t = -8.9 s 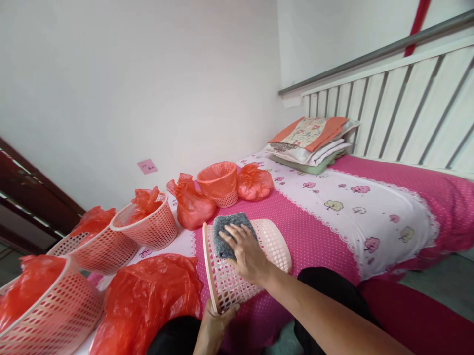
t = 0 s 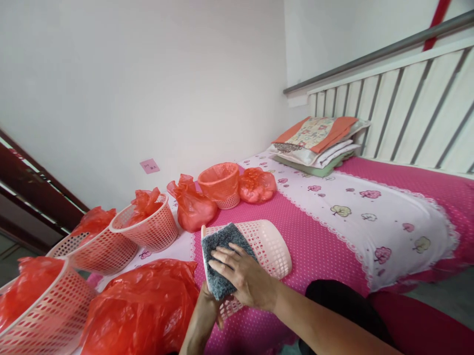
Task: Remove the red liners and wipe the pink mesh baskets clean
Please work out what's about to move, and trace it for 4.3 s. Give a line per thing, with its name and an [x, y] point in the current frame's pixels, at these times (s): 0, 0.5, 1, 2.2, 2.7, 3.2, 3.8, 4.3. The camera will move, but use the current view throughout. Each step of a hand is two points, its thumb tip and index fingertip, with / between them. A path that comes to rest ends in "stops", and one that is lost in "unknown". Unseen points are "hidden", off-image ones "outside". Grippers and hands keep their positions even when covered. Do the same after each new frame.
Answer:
gray cleaning cloth: [226, 258] [230, 252] [235, 249] [268, 228] [239, 238] [228, 251] [232, 269] [268, 225]
right hand: [220, 287]/[207, 264] [225, 283]/[213, 253] [239, 270]/[221, 250] [264, 240]/[260, 223] [231, 260]/[224, 235] [219, 284]/[209, 255] [230, 305]/[215, 279] [264, 242]/[259, 223]

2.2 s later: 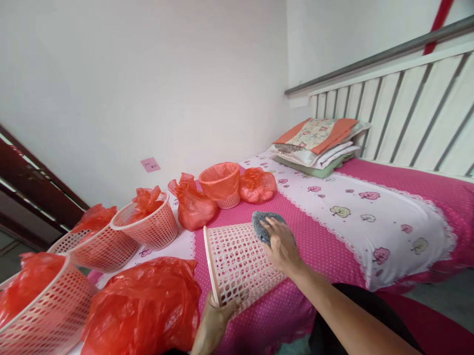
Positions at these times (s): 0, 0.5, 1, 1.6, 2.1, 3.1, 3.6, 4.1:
gray cleaning cloth: [268, 227] [239, 237] [228, 249] [232, 267] [268, 225] [271, 227] [239, 235] [226, 247]
left hand: [243, 296]/[241, 287] [251, 309]/[247, 298] unknown
right hand: [264, 239]/[260, 222] [231, 258]/[225, 233] [219, 282]/[210, 253] [231, 302]/[216, 277] [264, 241]/[259, 222] [263, 241]/[260, 223] [228, 253]/[223, 231] [213, 277]/[207, 252]

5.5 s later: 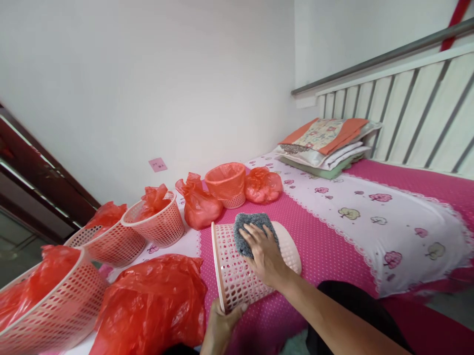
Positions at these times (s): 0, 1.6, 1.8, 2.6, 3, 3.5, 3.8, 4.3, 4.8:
gray cleaning cloth: [254, 234] [263, 225] [251, 230] [233, 244] [236, 259] [267, 227] [279, 225] [278, 224] [244, 236]
right hand: [245, 253]/[238, 230] [252, 238]/[250, 221] [238, 246]/[236, 225] [221, 281]/[215, 253] [232, 288]/[218, 263] [261, 242]/[255, 224] [274, 239]/[267, 224] [272, 234]/[271, 220] [230, 256]/[226, 233]

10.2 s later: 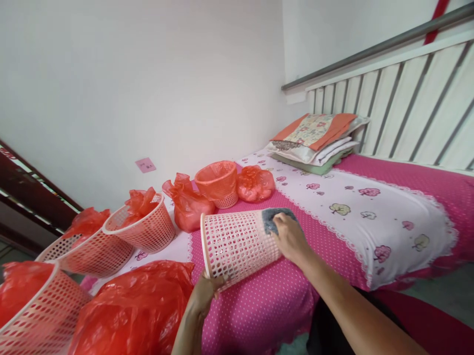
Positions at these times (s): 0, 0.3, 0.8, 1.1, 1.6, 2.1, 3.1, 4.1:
pink mesh basket: [241, 247] [241, 254] [241, 255] [240, 257] [241, 258] [239, 257] [216, 270] [223, 263]
gray cleaning cloth: [277, 220] [286, 214] [270, 216] [265, 219] [242, 239] [249, 262] [272, 230] [257, 213]
left hand: [233, 274]/[231, 267] [233, 291]/[233, 279] [231, 271]/[229, 267] [233, 279]/[229, 267] [235, 281]/[232, 271] [236, 283]/[232, 271] [183, 287]/[183, 278] [188, 253]/[185, 264]
right hand: [267, 228]/[269, 227] [297, 201]/[289, 212] [267, 221]/[268, 218] [263, 229]/[260, 214] [244, 267]/[227, 238] [247, 245]/[243, 245] [267, 216]/[263, 226] [257, 223]/[249, 206]

